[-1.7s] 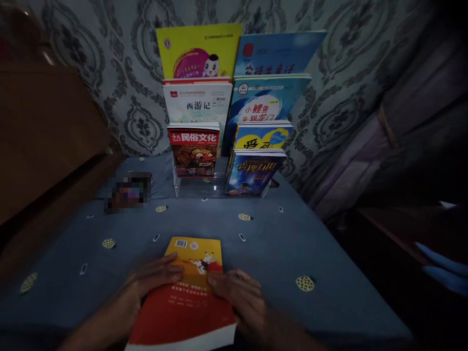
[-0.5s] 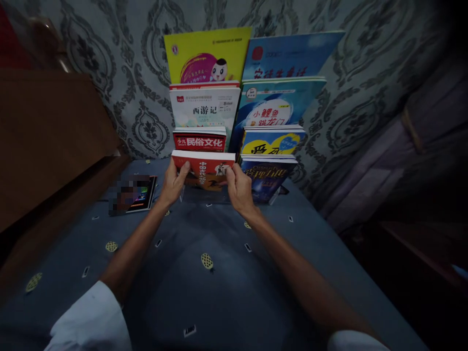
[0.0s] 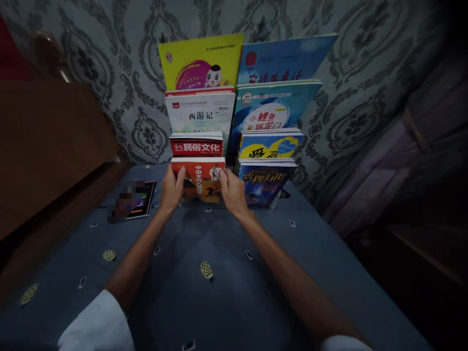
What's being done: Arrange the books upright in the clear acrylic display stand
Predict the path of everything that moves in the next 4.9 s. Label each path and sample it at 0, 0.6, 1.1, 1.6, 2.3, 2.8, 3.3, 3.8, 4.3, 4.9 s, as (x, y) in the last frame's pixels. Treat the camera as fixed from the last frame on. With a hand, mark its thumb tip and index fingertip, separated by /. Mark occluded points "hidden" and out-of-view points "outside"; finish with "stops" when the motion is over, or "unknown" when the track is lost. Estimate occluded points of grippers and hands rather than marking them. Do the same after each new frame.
left hand: (184, 167)/(182, 168) (180, 174)/(180, 167) (180, 173)/(181, 166) (180, 173)/(181, 167) (180, 174)/(181, 167) (180, 176)/(174, 160) (180, 177)/(180, 159) (181, 175)/(180, 158) (148, 187)/(148, 172) (138, 202)/(123, 202)
right hand: (221, 172)/(215, 176) (220, 181)/(214, 170) (220, 181)/(212, 170) (219, 177)/(214, 170) (219, 176)/(215, 169) (221, 179)/(219, 168) (222, 181)/(221, 167) (216, 177)/(211, 163) (219, 183)/(214, 168) (214, 200)/(206, 186)

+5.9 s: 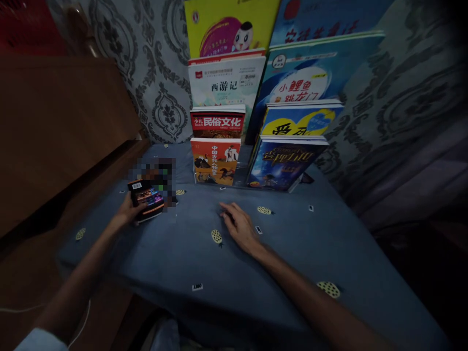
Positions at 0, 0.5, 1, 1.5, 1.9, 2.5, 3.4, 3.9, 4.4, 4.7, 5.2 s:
black and orange lion-cover book: (148, 200) (193, 228) (218, 228) (219, 233) (224, 234) (230, 229) (222, 231) (217, 233) (213, 233) (213, 234) (226, 237)
left hand: (151, 204)/(140, 193) (170, 224)/(171, 218) (188, 226)/(186, 221) (203, 216)/(206, 207) (202, 215)/(206, 207) (206, 214)/(205, 204) (250, 273)/(259, 253) (200, 216)/(200, 201) (195, 213)/(196, 202) (196, 216)/(196, 204) (206, 253)/(197, 253)
right hand: (224, 213)/(215, 203) (222, 217)/(210, 211) (208, 236)/(202, 231) (226, 242)/(225, 220) (245, 237)/(240, 222) (248, 224)/(238, 209) (244, 224)/(240, 210) (243, 226)/(237, 212) (233, 256)/(222, 239) (235, 257)/(224, 244) (247, 220)/(235, 216)

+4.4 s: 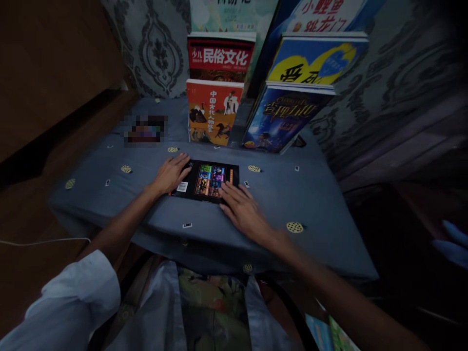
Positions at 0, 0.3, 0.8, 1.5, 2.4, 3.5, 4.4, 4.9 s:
black and orange lion-cover book: (205, 181) (206, 182) (217, 185) (215, 186) (212, 197) (225, 160) (209, 177) (205, 182)
left hand: (188, 168)/(190, 159) (190, 171)/(190, 161) (198, 200)/(190, 201) (235, 168)/(244, 165) (200, 175)/(207, 165) (188, 148)/(187, 146) (189, 167)/(193, 159) (210, 161)/(223, 156)
right hand: (222, 203)/(214, 190) (224, 204)/(215, 195) (239, 175)/(228, 172) (228, 182)/(226, 171) (227, 218)/(223, 197) (258, 172)/(246, 188) (224, 169)/(219, 159) (218, 212)/(219, 195)

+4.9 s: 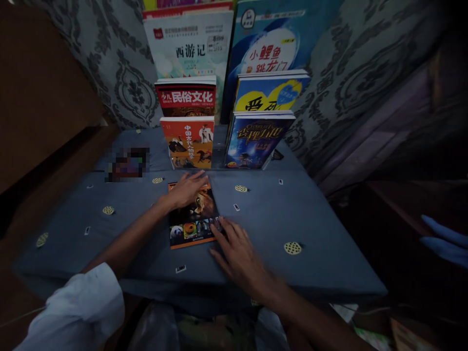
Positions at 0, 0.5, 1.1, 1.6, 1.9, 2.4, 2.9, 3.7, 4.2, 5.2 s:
black and orange lion-cover book: (193, 212) (194, 212) (194, 208) (195, 204) (193, 207) (192, 208) (192, 208) (185, 188) (190, 196) (189, 131)
left hand: (196, 188)/(208, 180) (176, 195)/(177, 190) (184, 189)/(188, 180) (212, 206)/(220, 196) (211, 253)/(227, 239) (178, 206)/(183, 193) (174, 192)/(175, 185) (163, 199)/(170, 183) unknown
right hand: (211, 245)/(209, 225) (188, 202)/(182, 193) (212, 182)/(205, 173) (213, 178)/(207, 170) (206, 190)/(205, 177) (196, 226)/(193, 207) (204, 239)/(206, 209) (216, 208)/(206, 206) (217, 212)/(210, 216) (210, 146)/(201, 145)

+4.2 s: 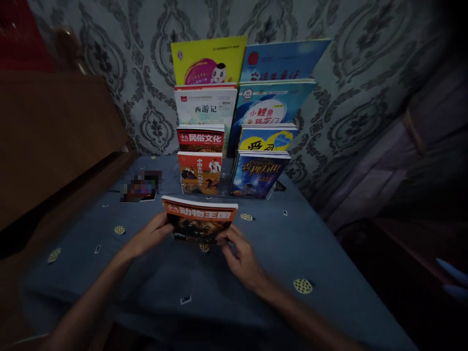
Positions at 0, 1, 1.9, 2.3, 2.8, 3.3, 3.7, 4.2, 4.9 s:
black and orange lion-cover book: (200, 221) (201, 163) (203, 175) stops
right hand: (224, 239)/(218, 242) (218, 177)/(211, 175) (220, 179)/(214, 176) (220, 179)/(212, 176) (220, 181)/(212, 177) (220, 181)/(211, 180) (219, 183)/(212, 182) (218, 182)/(210, 181) (219, 180)/(210, 176)

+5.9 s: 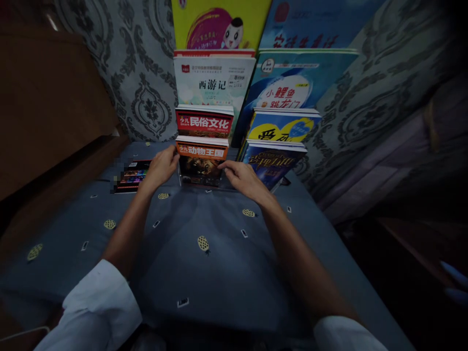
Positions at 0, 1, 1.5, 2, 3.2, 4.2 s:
black book with red trim and thumbnails: (132, 176) (135, 178) (135, 185) (179, 225) (176, 215) (235, 230)
left hand: (177, 156)/(179, 153) (135, 178)/(125, 177) (135, 189)/(127, 190) (165, 215)/(162, 222) (142, 167)/(146, 169) (208, 228)/(214, 218)
right hand: (226, 170)/(215, 169) (194, 222)/(192, 226) (200, 241)/(189, 240) (210, 228)/(197, 225) (211, 223)/(199, 220) (263, 231)/(254, 223)

